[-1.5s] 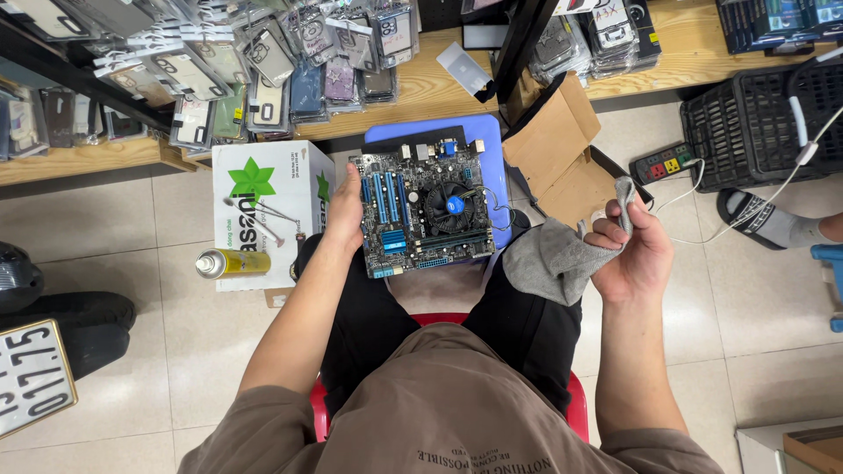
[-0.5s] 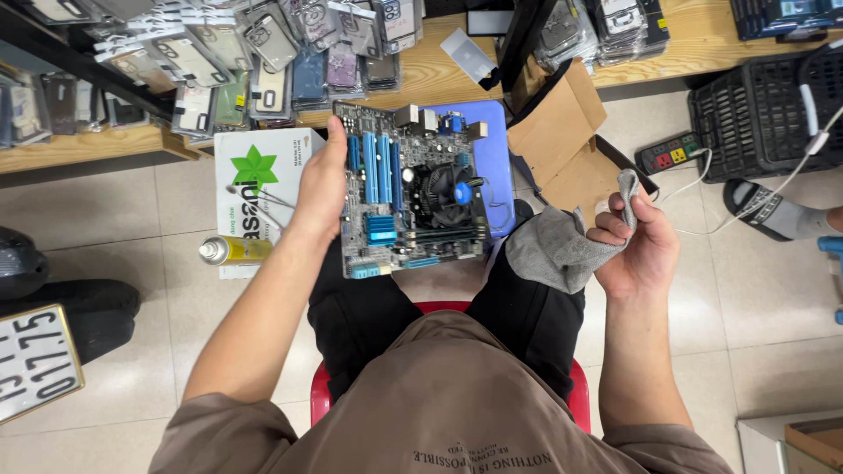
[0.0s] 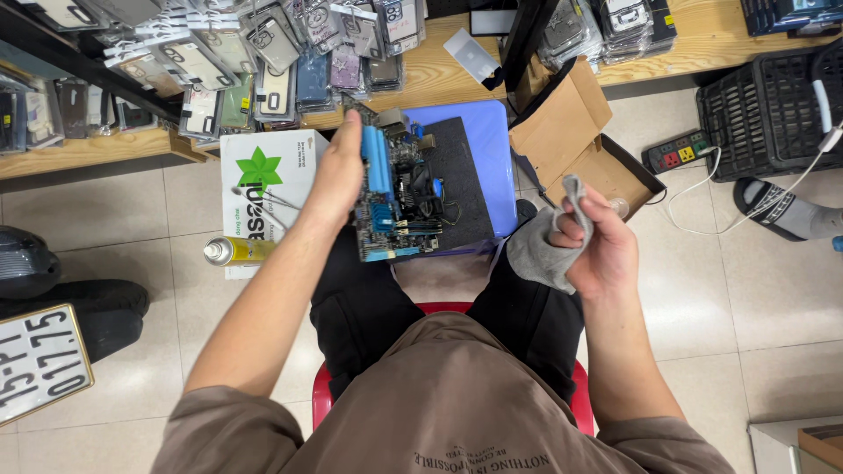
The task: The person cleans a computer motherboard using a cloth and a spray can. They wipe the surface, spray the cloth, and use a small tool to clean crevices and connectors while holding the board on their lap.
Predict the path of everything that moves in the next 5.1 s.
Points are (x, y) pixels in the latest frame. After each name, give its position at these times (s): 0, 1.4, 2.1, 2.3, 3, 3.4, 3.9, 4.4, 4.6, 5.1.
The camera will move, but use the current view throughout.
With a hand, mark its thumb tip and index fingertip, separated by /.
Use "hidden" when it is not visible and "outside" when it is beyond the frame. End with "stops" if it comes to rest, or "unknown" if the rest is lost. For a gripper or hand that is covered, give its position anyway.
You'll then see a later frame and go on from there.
computer motherboard: (395, 188) (414, 197) (423, 209) (426, 211) (423, 175) (428, 182) (422, 183) (436, 186) (442, 193) (435, 189)
grey cloth: (547, 246) (471, 212) (471, 225) (465, 219) (461, 225) (454, 218) (455, 220) (450, 158) (455, 163) (458, 160)
black tweezers: (282, 201) (282, 201) (282, 201) (282, 201) (282, 201) (280, 205) (271, 152) (436, 38) (452, 52) (479, 83)
left hand: (352, 107)/(354, 120) (373, 97)/(376, 98) (398, 109)/(373, 78) (411, 112)/(387, 76) (334, 121)/(342, 94) (300, 211)/(295, 226) (285, 175)/(295, 177) (419, 103)/(420, 114) (429, 109)/(423, 121) (429, 114)/(419, 126)
right hand: (582, 203)/(571, 184) (417, 128)/(402, 123) (417, 144)/(406, 129) (429, 136)/(424, 120) (413, 135)/(425, 126) (427, 147)/(439, 138) (409, 144)/(423, 134) (472, 107)/(426, 116) (474, 109)/(447, 94) (466, 95)/(441, 103)

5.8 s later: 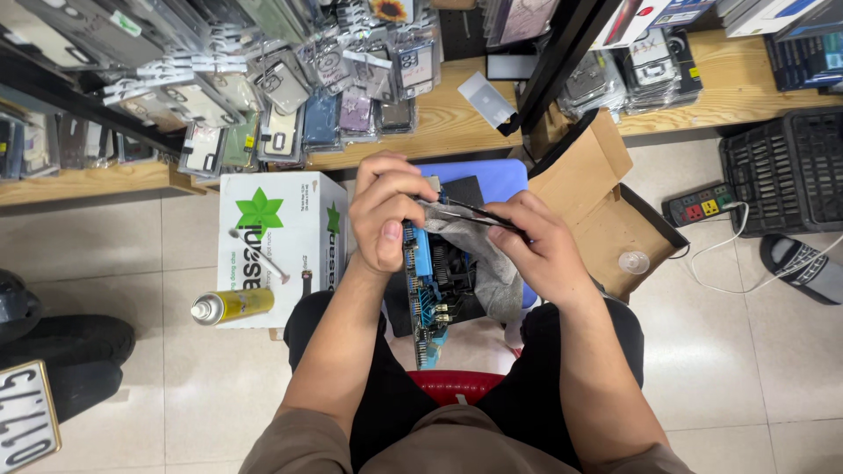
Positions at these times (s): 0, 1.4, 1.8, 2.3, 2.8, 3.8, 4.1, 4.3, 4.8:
computer motherboard: (432, 274) (425, 275) (412, 278) (420, 271) (418, 272) (412, 273) (415, 272) (416, 275) (411, 280)
grey cloth: (485, 257) (462, 223) (452, 225) (447, 217) (454, 227) (452, 221) (452, 223) (453, 224) (464, 236)
black tweezers: (481, 215) (443, 240) (446, 238) (442, 238) (455, 228) (432, 242) (439, 247) (436, 247) (424, 260)
left hand: (394, 223)/(417, 231) (412, 207)/(411, 158) (399, 209)/(396, 169) (414, 205)/(408, 156) (412, 201)/(408, 156) (413, 212)/(404, 161) (415, 209)/(409, 161) (414, 205)/(412, 159) (393, 155)/(398, 137)
right hand: (489, 228)/(480, 211) (455, 242)/(452, 232) (454, 244)/(453, 234) (446, 239)/(445, 229) (470, 233)/(469, 234) (443, 250)/(443, 238) (449, 252)/(449, 244) (448, 254)/(448, 246) (433, 269)/(429, 253)

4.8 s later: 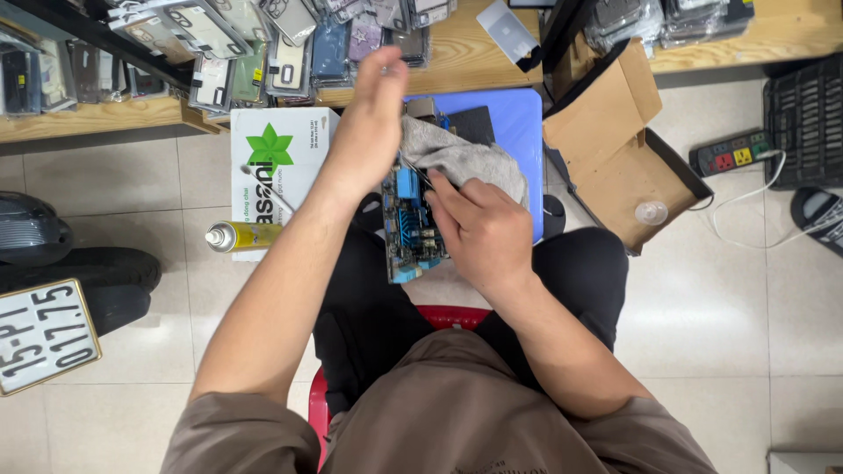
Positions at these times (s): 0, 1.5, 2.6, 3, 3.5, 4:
computer motherboard: (414, 204) (414, 202) (418, 205) (422, 209) (418, 207) (432, 206)
grey cloth: (468, 158) (459, 152) (471, 174) (477, 180) stops
black tweezers: (424, 178) (421, 160) (424, 179) (430, 195) (425, 187) (457, 194)
left hand: (395, 65)/(404, 51) (404, 115)/(409, 79) (395, 74)/(416, 85) (402, 73)/(421, 83) (395, 72)/(415, 82) (411, 75)/(423, 82)
right hand: (435, 192)/(431, 176) (435, 177)/(432, 157) (441, 200)/(433, 182) (448, 216)/(440, 199) (441, 202)/(433, 190) (467, 210)/(468, 194)

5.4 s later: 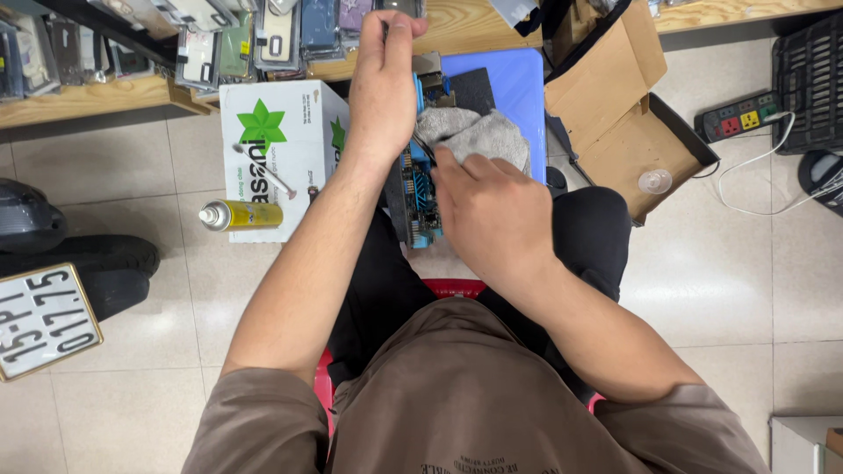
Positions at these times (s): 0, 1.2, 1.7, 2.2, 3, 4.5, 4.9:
grey cloth: (479, 136) (468, 133) (449, 103) (474, 130) (461, 114) (474, 152) (480, 147)
black tweezers: (427, 149) (422, 141) (418, 109) (425, 134) (419, 115) (423, 169) (430, 162)
left hand: (397, 24)/(411, 34) (384, 26)/(402, 37) (391, 27)/(410, 34) (392, 26)/(419, 32) (383, 30)/(412, 39) (371, 26)/(408, 41) (391, 25)/(422, 38)
right hand: (443, 170)/(439, 152) (446, 161)/(431, 140) (446, 122)/(432, 114) (448, 154)/(435, 133) (447, 137)/(432, 118) (453, 191)/(434, 172) (451, 179)/(446, 163)

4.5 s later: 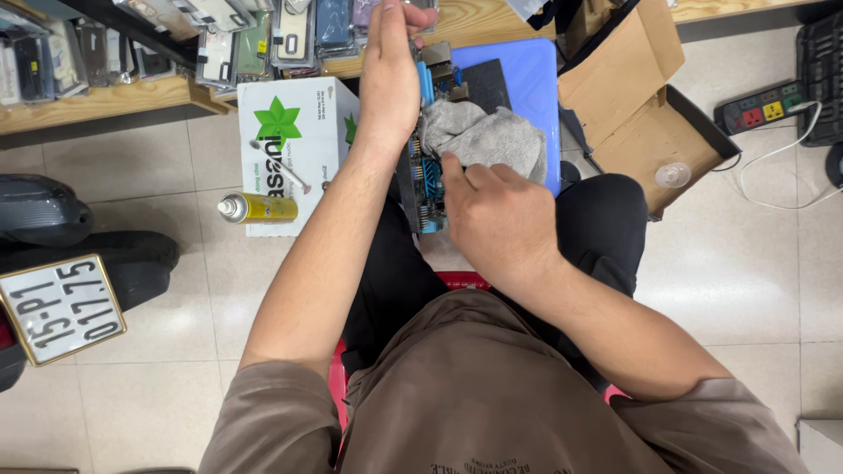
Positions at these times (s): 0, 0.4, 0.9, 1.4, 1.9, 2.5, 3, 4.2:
grey cloth: (487, 137) (492, 131) (484, 130) (482, 129) (485, 128) (470, 125) (459, 123) (468, 109)
black tweezers: (436, 154) (443, 146) (446, 146) (443, 144) (447, 145) (453, 138) (440, 132) (468, 119)
left hand: (386, 13)/(422, 28) (406, 11)/(435, 25) (395, 14)/(425, 32) (396, 5)/(428, 27) (402, 1)/(435, 25) (399, 3)/(428, 29) (393, 7)/(420, 31) (398, 12)/(422, 30)
right hand: (466, 176)/(448, 157) (464, 163)/(459, 147) (464, 160)/(459, 150) (470, 164)/(455, 149) (471, 162)/(458, 151) (466, 150)/(466, 133) (463, 143)/(455, 135) (484, 132)/(480, 121)

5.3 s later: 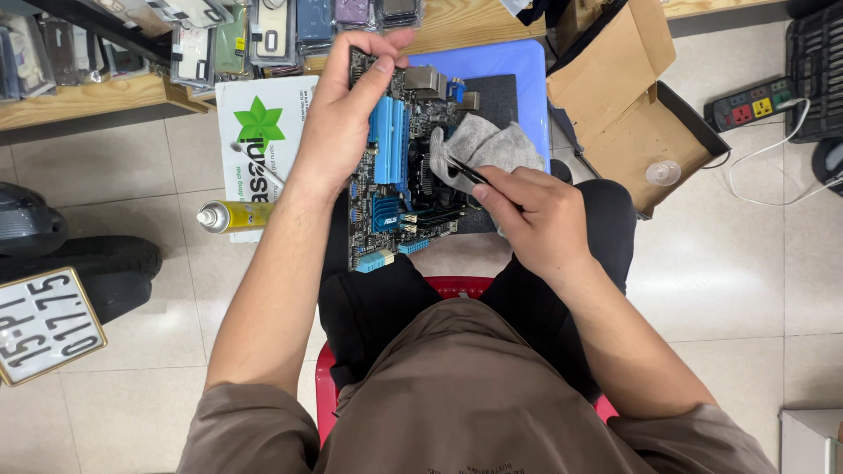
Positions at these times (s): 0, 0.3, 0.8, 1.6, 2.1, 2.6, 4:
computer motherboard: (402, 165) (405, 173) (401, 179) (409, 176) (413, 181) (410, 180) (417, 176)
grey cloth: (487, 149) (478, 152) (481, 158) (481, 171) (480, 158) (469, 160) (487, 154)
black tweezers: (469, 172) (451, 172) (421, 167) (428, 195) (440, 172) (466, 174) (462, 168)
left hand: (389, 61)/(391, 60) (401, 71)/(406, 70) (405, 75)/(414, 73) (412, 73)/(423, 71) (417, 81)/(429, 78) (408, 79)/(419, 78) (413, 67)/(426, 74)
right hand: (482, 187)/(476, 174) (470, 183)/(461, 168) (456, 186)/(435, 163) (464, 204)/(440, 191) (458, 185)/(452, 169) (474, 189)/(473, 165) (476, 186)/(472, 167)

